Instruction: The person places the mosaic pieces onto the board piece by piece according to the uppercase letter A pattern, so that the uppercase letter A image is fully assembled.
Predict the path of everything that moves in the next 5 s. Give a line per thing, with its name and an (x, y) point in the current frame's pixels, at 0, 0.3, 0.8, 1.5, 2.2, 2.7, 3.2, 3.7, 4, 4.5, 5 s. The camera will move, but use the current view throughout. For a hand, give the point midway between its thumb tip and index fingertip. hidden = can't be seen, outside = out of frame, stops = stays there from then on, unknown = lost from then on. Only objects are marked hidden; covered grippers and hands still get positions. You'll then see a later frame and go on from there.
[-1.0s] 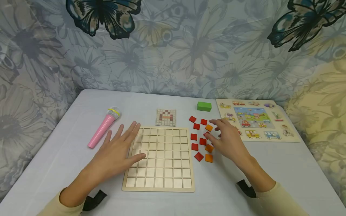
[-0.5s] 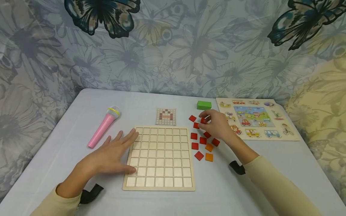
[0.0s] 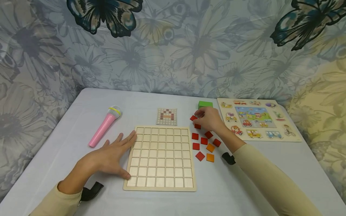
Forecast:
red square mosaic tile: (194, 118) (193, 118) (192, 118) (190, 119) (183, 121) (177, 125) (168, 128) (164, 130) stops
right hand: (199, 118) (198, 118) (197, 118) (195, 118) (187, 122) (181, 125) (173, 129) (169, 130) (168, 131) stops

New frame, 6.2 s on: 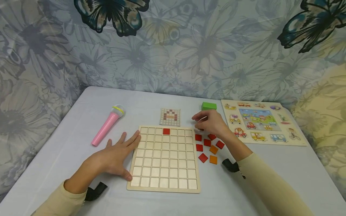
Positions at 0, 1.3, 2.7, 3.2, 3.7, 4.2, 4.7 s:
red square mosaic tile: (201, 129) (200, 127) (189, 130) (181, 134) (175, 138) stops
right hand: (199, 123) (206, 127) (194, 131) (185, 136) (180, 139) stops

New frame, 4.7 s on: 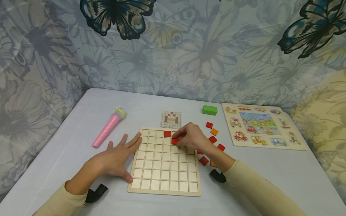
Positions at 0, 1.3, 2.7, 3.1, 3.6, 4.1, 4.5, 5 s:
right hand: (179, 143) (184, 139) (213, 122) (213, 124) (214, 125) (214, 125) (213, 125) (210, 124)

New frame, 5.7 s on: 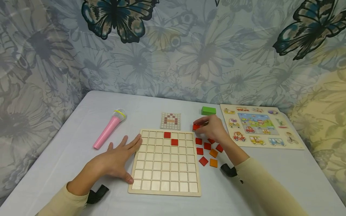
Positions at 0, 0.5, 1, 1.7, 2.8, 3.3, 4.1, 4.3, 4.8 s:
red square mosaic tile: (196, 127) (189, 129) (182, 132) (175, 134) (164, 138) (160, 140) stops
right hand: (200, 128) (192, 131) (185, 133) (178, 135) (168, 140) (165, 142) (164, 143) (164, 143) (169, 138)

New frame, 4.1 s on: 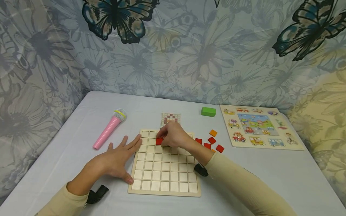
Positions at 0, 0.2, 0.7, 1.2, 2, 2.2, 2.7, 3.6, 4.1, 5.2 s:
red square mosaic tile: (199, 141) (199, 141) (199, 141) (199, 141) (199, 141) (199, 141) (199, 141) (199, 141) (200, 140) (190, 146)
right hand: (164, 144) (164, 143) (169, 138) (180, 137) (199, 137) (202, 139) (203, 142) (204, 142) (205, 140) (195, 148)

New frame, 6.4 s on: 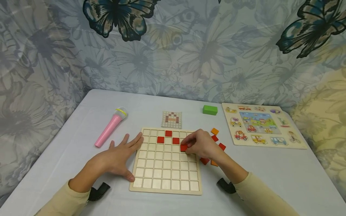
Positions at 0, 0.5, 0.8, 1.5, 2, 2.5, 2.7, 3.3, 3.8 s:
right hand: (188, 150) (188, 150) (189, 150) (199, 146) (212, 141) (221, 139) (220, 139) (219, 139) (217, 140)

